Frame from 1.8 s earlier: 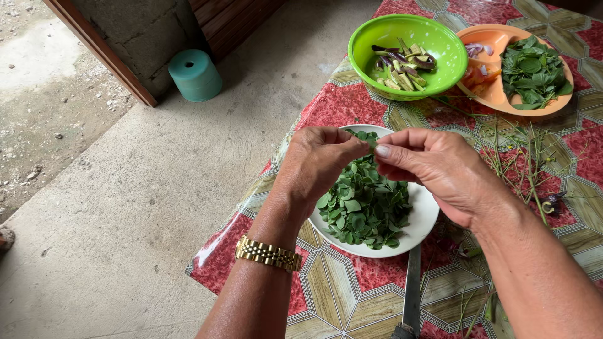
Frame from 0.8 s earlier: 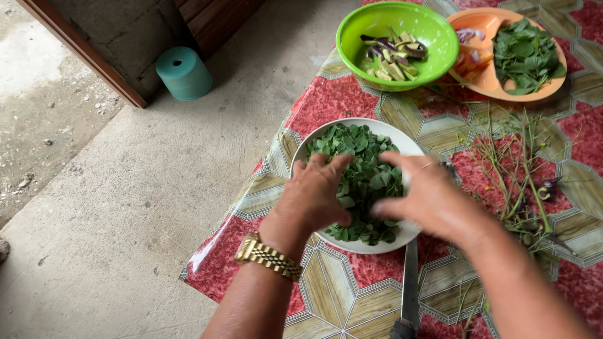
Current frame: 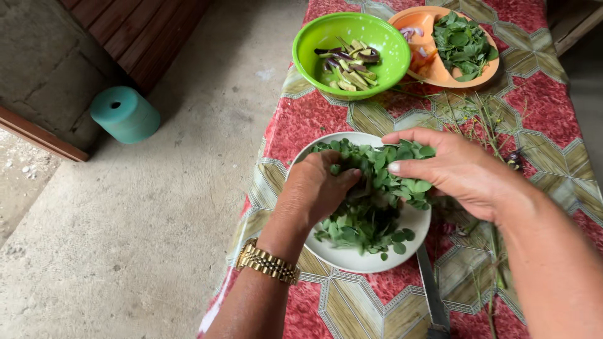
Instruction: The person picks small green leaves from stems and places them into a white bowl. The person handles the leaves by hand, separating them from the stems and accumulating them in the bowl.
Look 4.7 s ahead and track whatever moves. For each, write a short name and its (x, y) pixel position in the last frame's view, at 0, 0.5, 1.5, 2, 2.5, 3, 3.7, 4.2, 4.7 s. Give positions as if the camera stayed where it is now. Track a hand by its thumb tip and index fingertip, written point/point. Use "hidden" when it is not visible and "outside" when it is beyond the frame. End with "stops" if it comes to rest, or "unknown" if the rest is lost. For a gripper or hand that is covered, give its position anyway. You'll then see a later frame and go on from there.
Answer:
pile of small green leaves: (369, 193) (365, 206) stops
small leafy sprig: hidden hidden hidden (386, 148) (372, 133) (388, 117) (375, 133) (353, 133) (362, 139)
left hand: (355, 174)/(347, 166) (347, 170)/(351, 155) (365, 189)/(361, 186) (377, 148)/(379, 150) (361, 142)/(362, 139) (379, 113)/(372, 107) (375, 112)/(376, 123) (347, 123)/(348, 129) (360, 134)/(361, 139)
right hand: (393, 172)/(385, 146) (412, 158)/(403, 151) (380, 184)/(377, 188) (427, 117)/(389, 140) (401, 119)/(375, 123) (401, 117)/(387, 110) (390, 126)/(383, 119) (388, 144)/(381, 135) (374, 140)/(372, 150)

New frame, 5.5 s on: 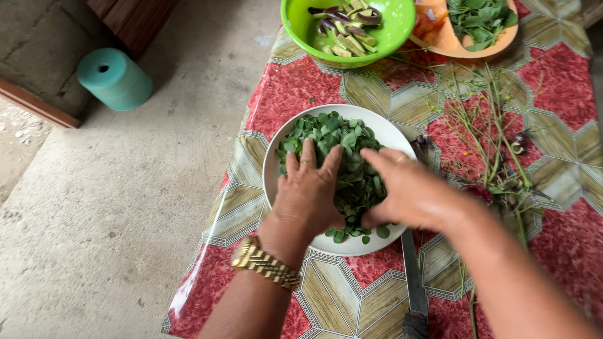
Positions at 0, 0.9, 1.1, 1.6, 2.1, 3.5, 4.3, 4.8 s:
pile of small green leaves: (343, 169) (344, 174) (332, 183) (346, 186) stops
small leafy sprig: hidden hidden hidden hidden hidden (363, 114) (360, 123) (342, 109)
left hand: (339, 229)/(339, 141) (335, 150)/(330, 132) (319, 139)/(317, 132) (314, 170)/(322, 115) (302, 133)/(297, 132) (363, 119)/(361, 126) (350, 109)/(349, 118) (334, 103)/(332, 114)
right hand: (362, 223)/(364, 146) (361, 135)/(359, 126) (361, 128)/(359, 121) (350, 149)/(345, 138) (373, 135)/(368, 124) (400, 104)/(374, 108) (371, 117)/(363, 111) (354, 118)/(347, 107)

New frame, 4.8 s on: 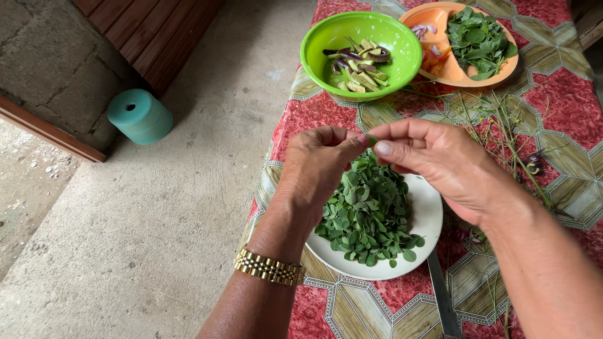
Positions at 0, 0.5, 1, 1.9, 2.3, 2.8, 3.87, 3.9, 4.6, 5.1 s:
pile of small green leaves: (367, 211) (367, 211) (367, 211) (378, 196) (377, 207) stops
small leafy sprig: hidden hidden hidden hidden hidden hidden (397, 180) (399, 177) (393, 169) (392, 167)
left hand: (365, 137)/(363, 147) (376, 150)/(372, 159) (364, 203)/(354, 149) (361, 175)/(355, 157) (347, 162)/(349, 150) (364, 173)/(358, 164) (389, 174)/(362, 154) (392, 175)/(361, 153) (390, 175)/(378, 171) (389, 170)/(380, 173)
right hand: (384, 150)/(374, 139) (433, 136)/(423, 154) (407, 214)/(407, 165) (404, 170)/(391, 143) (421, 146)/(411, 131) (401, 189)/(398, 176) (413, 157)/(404, 158) (415, 156)/(406, 157) (403, 166)/(392, 162) (407, 161)/(398, 160)

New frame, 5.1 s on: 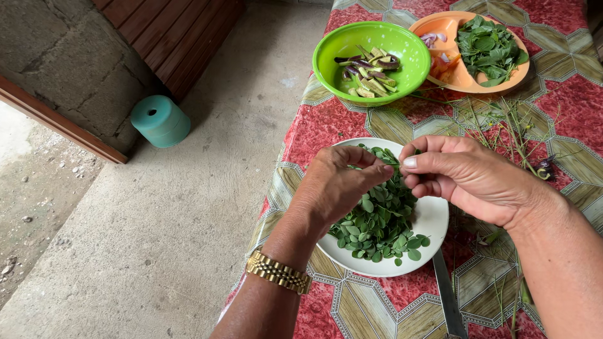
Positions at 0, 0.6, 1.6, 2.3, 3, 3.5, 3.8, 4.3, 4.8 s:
small leafy sprig: (397, 168) (385, 163) hidden hidden hidden hidden hidden hidden hidden
small leafy sprig: hidden hidden hidden hidden (416, 155) (424, 142) (423, 138) hidden hidden
left hand: (393, 170)/(385, 173) (383, 168)/(375, 169) (389, 171)/(383, 168) (363, 176)/(363, 168) (418, 176)/(418, 173) (409, 155)/(404, 159) (418, 143)/(409, 149) (398, 144)/(394, 147) (382, 168)/(382, 160)
right hand: (412, 162)/(404, 161) (401, 166)/(392, 159) (426, 146)/(421, 167) (394, 232)/(400, 210) (427, 163)/(419, 162) (448, 139)/(428, 142) (442, 138)/(425, 143) (430, 146)/(413, 148) (404, 182)/(411, 180)

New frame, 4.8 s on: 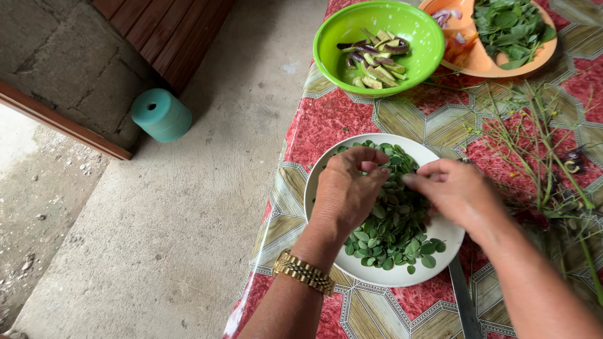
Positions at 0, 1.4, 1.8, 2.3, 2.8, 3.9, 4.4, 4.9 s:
pile of small green leaves: (386, 209) (386, 209) (386, 209) (386, 209) (386, 209) (386, 209) (386, 209) (373, 210)
small leafy sprig: hidden (424, 170) (419, 175) (414, 162) (391, 160) hidden hidden hidden
left hand: (386, 173)/(385, 163) (411, 144)/(410, 141) (395, 161)/(382, 165) (376, 158)/(367, 161) (392, 154)/(384, 155) (384, 161)/(379, 147) (344, 161)/(352, 144) (342, 169)/(350, 155)
right hand: (412, 182)/(420, 179) (443, 134)/(399, 133) (413, 162)/(400, 156) (432, 162)/(422, 158) (400, 164)/(385, 152) (495, 144)/(504, 138) (388, 217)/(399, 157) (408, 192)/(403, 173)

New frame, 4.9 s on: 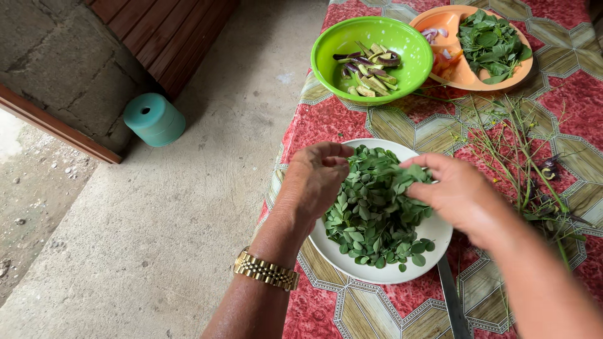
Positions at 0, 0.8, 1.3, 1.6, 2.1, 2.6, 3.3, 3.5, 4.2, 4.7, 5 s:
small leafy sprig: hidden hidden (386, 182) (380, 177) (388, 158) (398, 136) (402, 146) (397, 140) (365, 143) (371, 142) (377, 151)
left hand: (347, 166)/(354, 154) (393, 202)/(396, 190) (383, 183)/(380, 185) (377, 178)/(369, 175) (406, 193)/(393, 164) (385, 144)/(387, 154) (396, 123)/(395, 128) (389, 115)/(385, 118) (359, 133)/(355, 130) (363, 137)/(359, 134) (371, 143)/(366, 142)
right hand: (407, 191)/(402, 173) (444, 166)/(431, 164) (436, 177)/(424, 175) (415, 211)/(411, 200) (401, 211)/(406, 206) (459, 128)/(433, 122) (411, 132)/(399, 126) (409, 130)/(394, 127) (411, 153)/(407, 153) (386, 153)/(378, 140) (388, 158)/(383, 157)

